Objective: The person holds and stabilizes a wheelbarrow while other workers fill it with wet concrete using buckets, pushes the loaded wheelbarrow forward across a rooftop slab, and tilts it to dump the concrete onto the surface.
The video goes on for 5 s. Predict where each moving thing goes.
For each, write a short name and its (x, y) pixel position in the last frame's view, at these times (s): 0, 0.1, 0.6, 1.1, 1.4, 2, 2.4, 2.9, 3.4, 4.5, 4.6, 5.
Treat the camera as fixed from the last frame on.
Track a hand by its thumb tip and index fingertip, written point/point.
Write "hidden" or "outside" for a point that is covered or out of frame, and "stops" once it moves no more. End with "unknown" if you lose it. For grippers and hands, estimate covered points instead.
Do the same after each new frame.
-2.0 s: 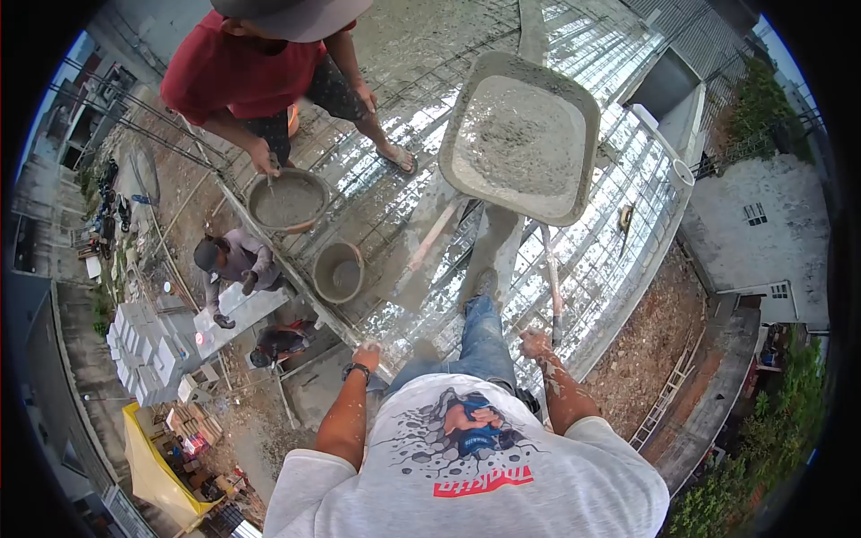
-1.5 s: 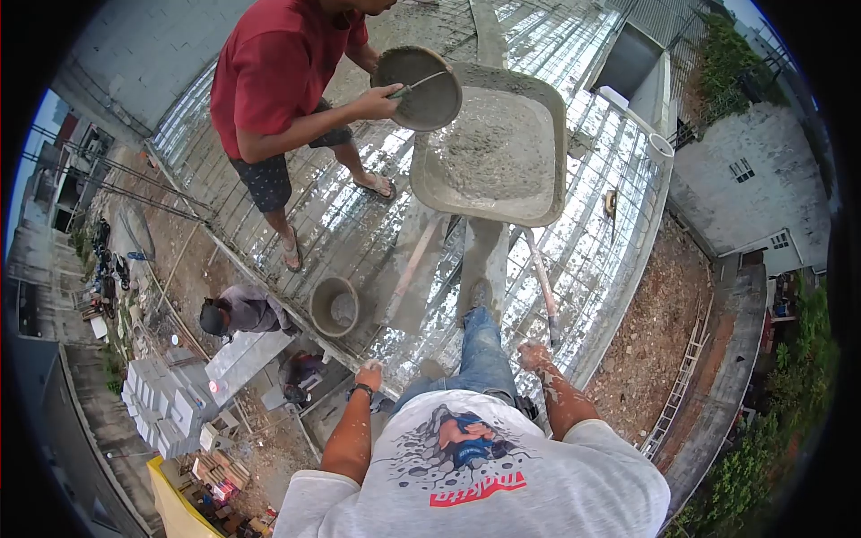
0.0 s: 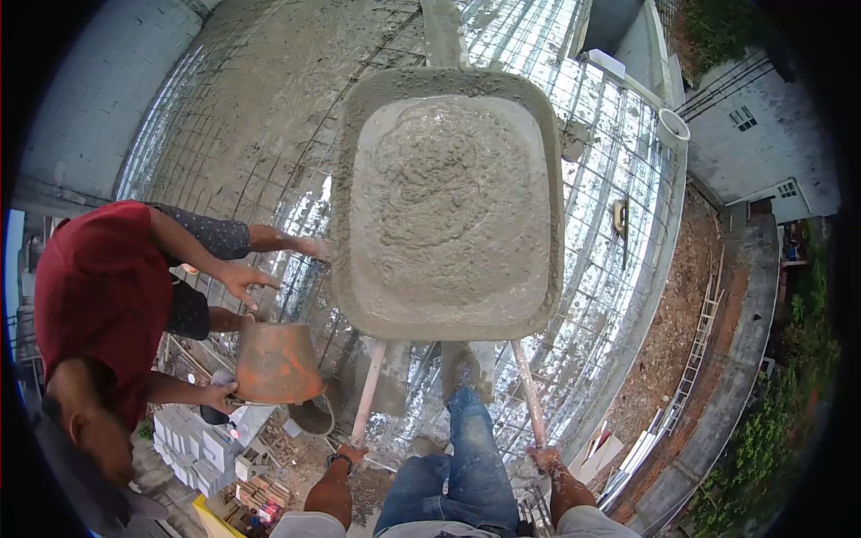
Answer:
wheelbarrow with pink handles: (448, 208) (448, 201) (435, 154) (432, 93) (440, 60) (443, 3) outside outside outside outside outside outside
left hand: (371, 451)/(345, 448) (371, 449)/(349, 450) (341, 425)/(326, 422) (318, 348)/(311, 353) (336, 282)/(324, 294) (375, 129)/(357, 152) (366, 58)/(349, 76) outside/(363, 12) outside outside outside outside
right hand: (524, 453)/(539, 459) (525, 452)/(536, 461) (521, 434)/(533, 444) (521, 344)/(534, 367) (548, 260)/(561, 285) (556, 111)/(571, 116) (537, 34)/(550, 37) outside outside outside outside outside

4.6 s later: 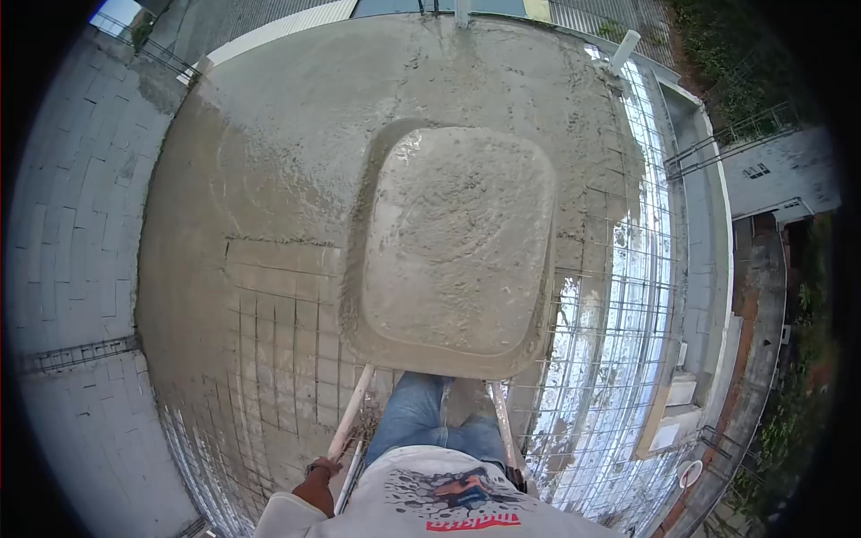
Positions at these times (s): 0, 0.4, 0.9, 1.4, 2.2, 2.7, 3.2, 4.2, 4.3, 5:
wheelbarrow with pink handles: (449, 252) (453, 177) (458, 92) (450, 34) (451, 9) outside outside (436, 3) (434, 6) (422, 6)
left hand: (346, 465)/(329, 463) (332, 385)/(315, 387) (354, 255)/(336, 267) (334, 156)/(311, 181) (322, 102)/(295, 128) (318, 80)/(286, 106) (318, 74)/(283, 97) (325, 134)/(296, 163) (332, 147)/(309, 182) (365, 152)/(348, 193)
right hand: (505, 454)/(518, 462) (505, 399)/(521, 413) (526, 288)/(540, 309) (529, 167)/(539, 215) (548, 123)/(567, 154) (553, 95)/(571, 120) (554, 76)/(572, 100) (548, 76)/(569, 95) (552, 69)/(573, 84) (572, 44)/(588, 51)

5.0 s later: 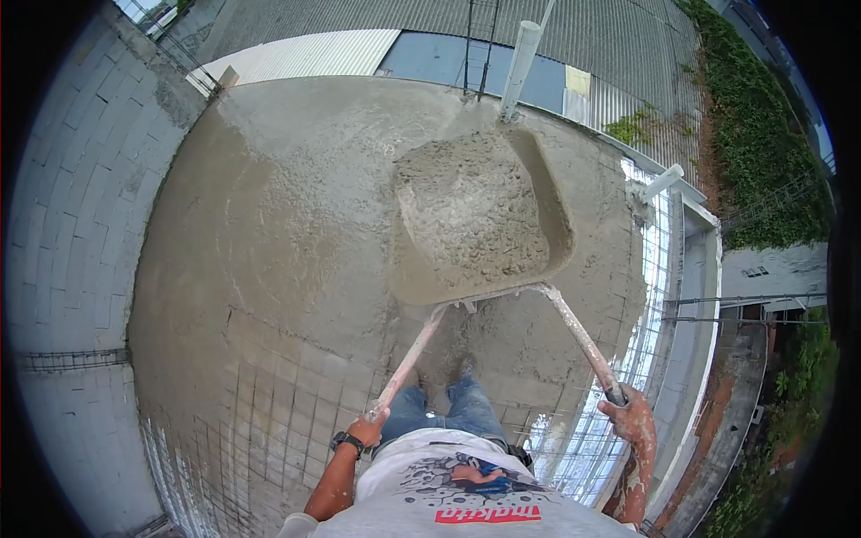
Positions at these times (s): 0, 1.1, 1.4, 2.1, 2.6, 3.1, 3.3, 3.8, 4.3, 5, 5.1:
wheelbarrow with pink handles: (479, 219) (505, 245) (526, 261) (534, 322) (527, 310) (524, 252) (530, 251) (521, 244) (583, 288) (659, 211) (659, 195)
left hand: (387, 411)/(368, 426) (419, 433)/(403, 423) (445, 432)/(429, 397) (400, 404)/(426, 391) (433, 408)/(430, 377) (442, 429)/(441, 407) (443, 425)/(437, 402) (408, 436)/(401, 437) (384, 352)/(387, 322) (653, 12)/(632, 2) (659, 13)/(638, 1)
right hand: (601, 408)/(614, 401) (661, 356)/(665, 343) (687, 319)/(692, 310) (729, 249)/(728, 258) (727, 228)/(723, 240) (703, 307)/(696, 320) (689, 319)/(691, 333) (650, 391)/(656, 402) (632, 444)/(628, 444) (755, 304)/(746, 316) (777, 293)/(765, 291)

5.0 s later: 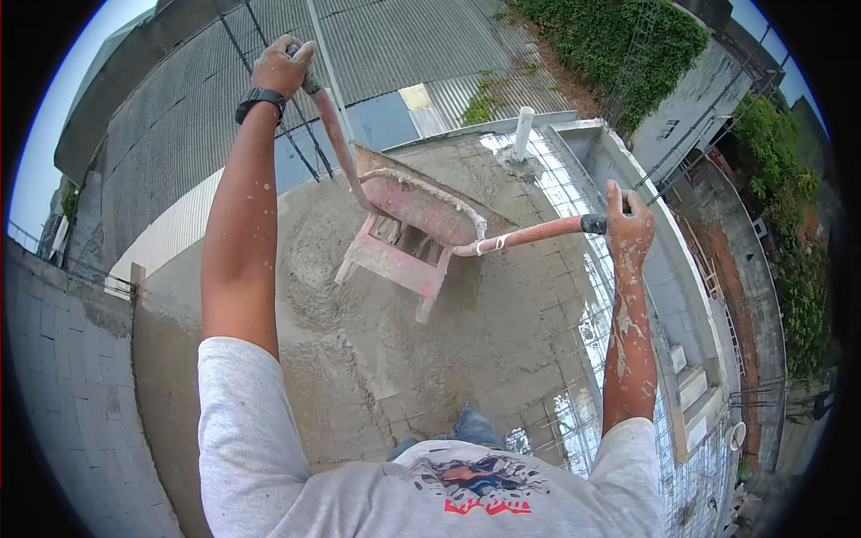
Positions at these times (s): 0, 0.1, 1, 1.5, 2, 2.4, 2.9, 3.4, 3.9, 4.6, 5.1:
wheelbarrow with pink handles: (424, 204) (426, 187) (389, 157) (375, 115) (368, 98) (333, 85) (397, 212) (435, 338) (447, 464) outside outside
left hand: (314, 46)/(302, 51) (327, 36)/(313, 41) (254, 62)/(240, 68) (275, 25)/(261, 32) (267, 30)/(260, 38) (211, 85)/(219, 95) (184, 294)/(227, 297) (238, 453)/(275, 463) outside outside outside
right hand: (613, 184)/(617, 201) (638, 148)/(628, 157) (526, 26)/(528, 37) outside/(497, 7) outside/(482, 6) (506, 60)/(472, 65) (552, 332)/(527, 337) (515, 468)/(522, 471) outside/(537, 537) outside outside

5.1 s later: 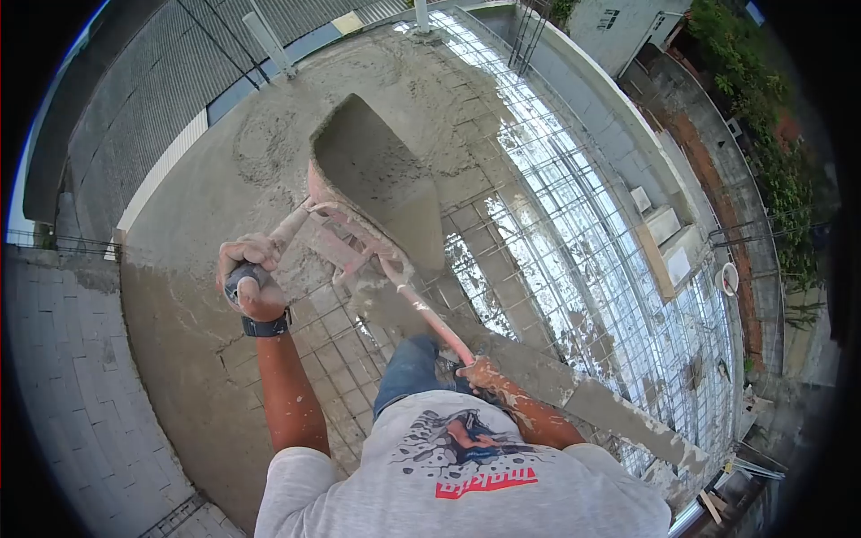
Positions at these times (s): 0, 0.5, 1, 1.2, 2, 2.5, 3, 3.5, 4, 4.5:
wheelbarrow with pink handles: (373, 191) (320, 222) (424, 332) (467, 379) (555, 479) (620, 489) (652, 496) (675, 497) (705, 498) (715, 502)
left hand: (245, 286)/(257, 258) (216, 378)/(231, 368) (392, 524)/(412, 509) outside/(466, 531) outside outside (677, 532)/(676, 529) (698, 511)/(694, 508) (706, 521)/(699, 519) (714, 524)/(709, 524)
right hand: (458, 371)/(471, 377) (481, 343)/(485, 344) (589, 363)/(597, 362) (609, 382)/(618, 382) (671, 390)/(675, 388) (703, 399)/(706, 396) (727, 406)/(729, 403) (741, 422)/(744, 420) (744, 444)/(746, 443) (745, 452)/(748, 450)

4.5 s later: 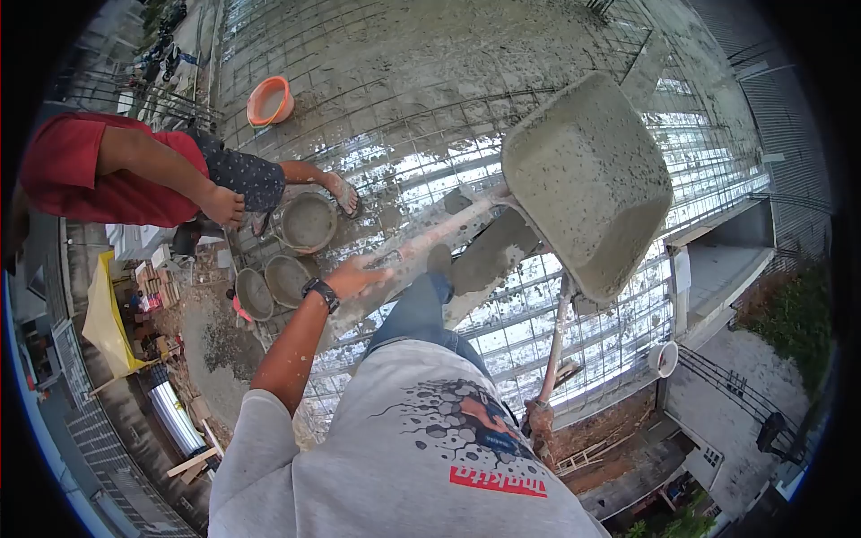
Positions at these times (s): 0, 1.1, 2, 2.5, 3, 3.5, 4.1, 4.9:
wheelbarrow with pink handles: (587, 186) (447, 307) (395, 324) (372, 341) (378, 341) (373, 329) stops
gray cement-coated bucket: (254, 293) (254, 293) (254, 293) (254, 293) (254, 293) (254, 293) (256, 366) (397, 368)
left hand: (388, 274)/(385, 267) (246, 394)/(246, 391) (240, 402)/(232, 394) (241, 401)/(241, 394) (219, 398)/(222, 394) (252, 439)/(255, 441) (207, 356)/(218, 354) (291, 396)/(294, 379)
right hand: (526, 403)/(527, 411) (364, 465)/(369, 470) (330, 469)/(332, 472) (337, 440)/(337, 439) (264, 376)/(270, 374) (230, 330)/(237, 321) (155, 379)/(172, 383) (376, 391)/(385, 385)

